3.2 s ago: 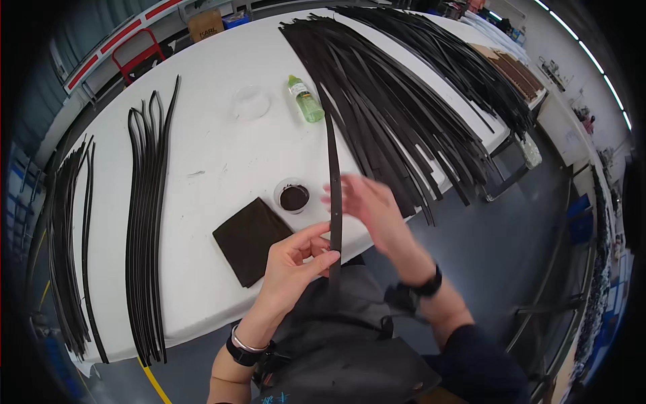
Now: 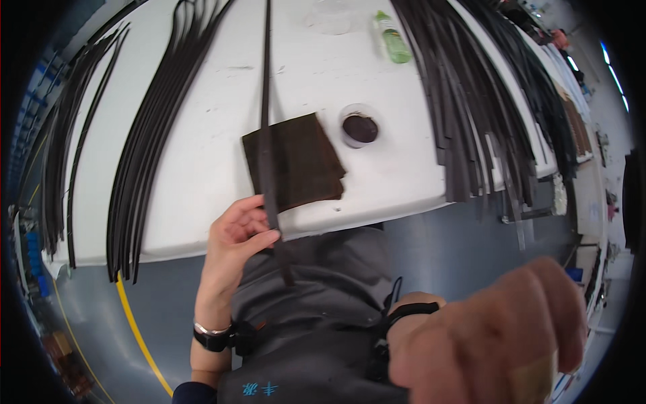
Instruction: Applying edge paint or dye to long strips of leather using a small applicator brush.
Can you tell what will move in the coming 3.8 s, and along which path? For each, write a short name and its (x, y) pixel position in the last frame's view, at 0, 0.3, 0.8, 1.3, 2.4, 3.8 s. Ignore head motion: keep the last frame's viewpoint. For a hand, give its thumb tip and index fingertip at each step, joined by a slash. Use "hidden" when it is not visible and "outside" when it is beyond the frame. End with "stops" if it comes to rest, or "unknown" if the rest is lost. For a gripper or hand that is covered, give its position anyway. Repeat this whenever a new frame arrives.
long dark leather strap with punched holes: (265, 116) (288, 105) (290, 108) (304, 104) (314, 103) (309, 91)
thin metal applicator with black tip: hidden (498, 235) (494, 233) hidden (366, 232) (432, 192)
left hand: (277, 235)/(270, 200) (287, 231)/(280, 195) (293, 231)/(286, 194) (301, 229)/(294, 189) (316, 254)/(317, 230) (289, 172)/(316, 153)

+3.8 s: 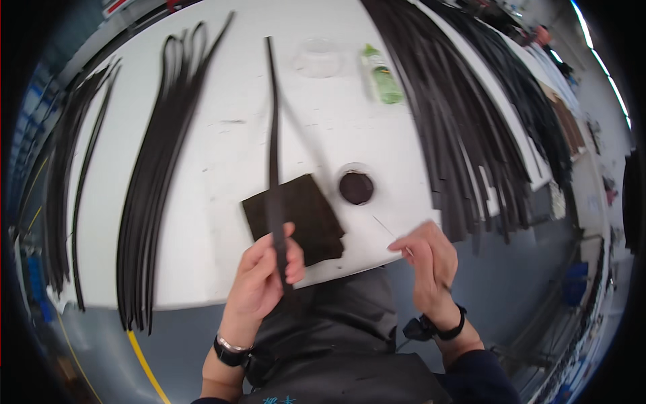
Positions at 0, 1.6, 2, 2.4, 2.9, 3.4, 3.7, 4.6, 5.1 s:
long dark leather strap with punched holes: (274, 162) (284, 152) (287, 159) (286, 166) stops
thin metal applicator with black tip: (409, 249) (400, 179) (382, 195) (358, 246) (349, 245) (343, 251) (342, 249) (349, 245) (347, 242)
left hand: (266, 248)/(291, 223) (285, 252)/(301, 222) (299, 244)/(308, 216) stops
right hand: (405, 255)/(387, 238) (388, 175)/(391, 189) (408, 178)/(382, 200) (333, 244)/(336, 242) (327, 242)/(328, 241) (318, 243)/(322, 241) stops

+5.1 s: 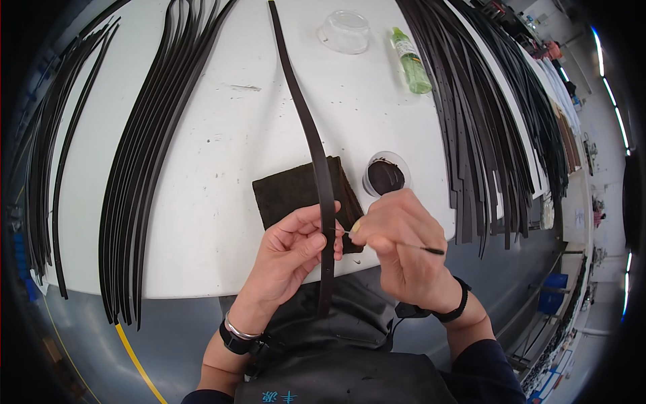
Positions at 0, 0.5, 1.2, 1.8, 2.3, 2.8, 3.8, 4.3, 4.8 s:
long dark leather strap with punched holes: (315, 144) (312, 144) (312, 128) (311, 127) (309, 127) (315, 131) stops
thin metal applicator with black tip: (390, 241) (398, 189) (432, 176) (406, 178) (445, 174) (410, 237) (394, 253) stops
left hand: (322, 238)/(332, 203) (317, 239)/(327, 208) (310, 238)/(327, 215) (309, 237)/(325, 212) (317, 241)/(328, 209) (325, 239)/(334, 207) stops
right hand: (354, 245)/(361, 240) (379, 180)/(377, 172) (419, 168)/(408, 170) (394, 172)/(396, 179) (445, 166)/(418, 186) (411, 228)/(392, 231) (355, 252)/(365, 240) (357, 249)/(367, 239) (357, 246)/(367, 238)

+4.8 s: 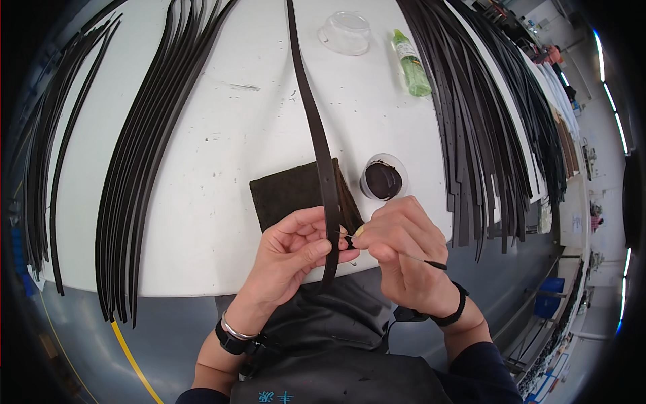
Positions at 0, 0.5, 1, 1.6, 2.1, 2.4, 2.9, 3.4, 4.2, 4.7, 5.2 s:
long dark leather strap with punched holes: (318, 134) (318, 133) (317, 132) (319, 134) (319, 133) (316, 133) (314, 133) (310, 133) (325, 123) (308, 119) (309, 122)
thin metal applicator with black tip: (392, 250) (390, 251) (409, 246) (393, 249) (396, 246) (426, 227) (381, 244) (378, 246) (383, 161) (428, 180) (409, 182)
left hand: (325, 242)/(334, 210) (324, 242)/(334, 210) (324, 239)/(332, 208) (326, 242)/(335, 210) (325, 240)/(335, 209) (323, 240)/(330, 205) (322, 237)/(324, 197) (315, 237)/(319, 199) (314, 241)/(317, 223) (313, 248)/(312, 219) (312, 249)/(311, 219)
right hand: (355, 248)/(365, 241) (355, 249)/(365, 240) (400, 242)/(384, 237) (355, 247)/(364, 240) (366, 241)/(370, 237) (432, 226)/(403, 218) (352, 256)/(352, 242) (348, 259)/(351, 245) (351, 161)/(360, 159) (436, 167)/(412, 184) (400, 176)/(402, 184)

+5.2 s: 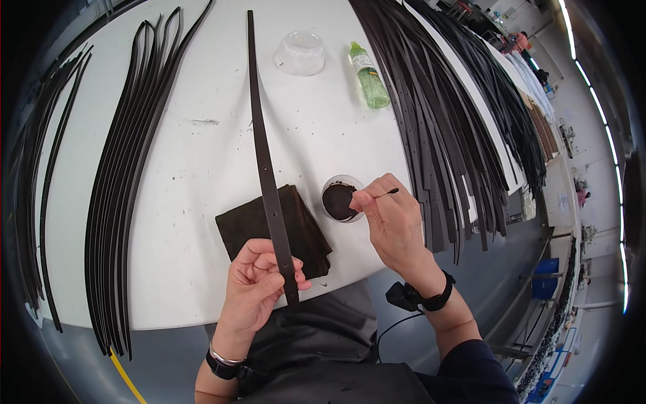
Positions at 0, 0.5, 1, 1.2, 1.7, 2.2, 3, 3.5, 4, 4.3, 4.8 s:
long dark leather strap with punched holes: (262, 154) (264, 153) (268, 160) (271, 162) hidden hidden (274, 165) stops
thin metal applicator with black tip: (369, 199) (387, 198) (379, 230) (373, 268) (356, 277) (348, 283) (349, 286) (349, 286) (349, 281) (384, 242) (346, 181)
left hand: (279, 276)/(276, 247) (280, 275)/(277, 248) (290, 270)/(288, 240) (292, 269)/(290, 237) unknown
right hand: (358, 195)/(362, 202) (369, 194)/(373, 205) (409, 207)/(376, 231) (379, 258)/(357, 260) (318, 281)/(326, 269) (312, 287)/(323, 274) (318, 284)/(323, 273) (318, 284)/(323, 273) (319, 280)/(325, 271) (364, 244)/(351, 237) (315, 193)/(325, 183)

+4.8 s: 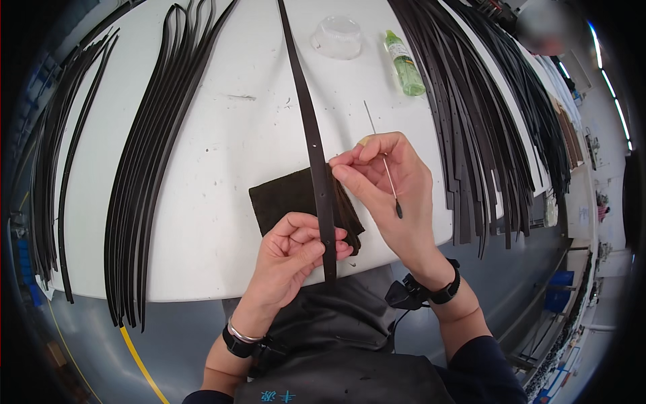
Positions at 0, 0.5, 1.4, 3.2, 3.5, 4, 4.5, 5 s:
long dark leather strap with punched holes: (313, 141) (299, 133) (302, 133) (307, 143) stops
thin metal applicator with black tip: (384, 160) (412, 180) (402, 180) (381, 262) (379, 261) (378, 264) (379, 263) (412, 202)
left hand: (319, 243)/(321, 226) (311, 246)/(310, 226) (313, 246)/(312, 224) (320, 244)/(319, 220) (320, 242)/(319, 218) (321, 242)/(320, 216) stops
right hand: (352, 169)/(363, 160) (398, 175)/(400, 183) (386, 178)/(392, 188) (344, 266)/(356, 253) (345, 265)/(355, 253) (345, 267)/(355, 254) (344, 264)/(355, 252) (429, 206)/(395, 197)

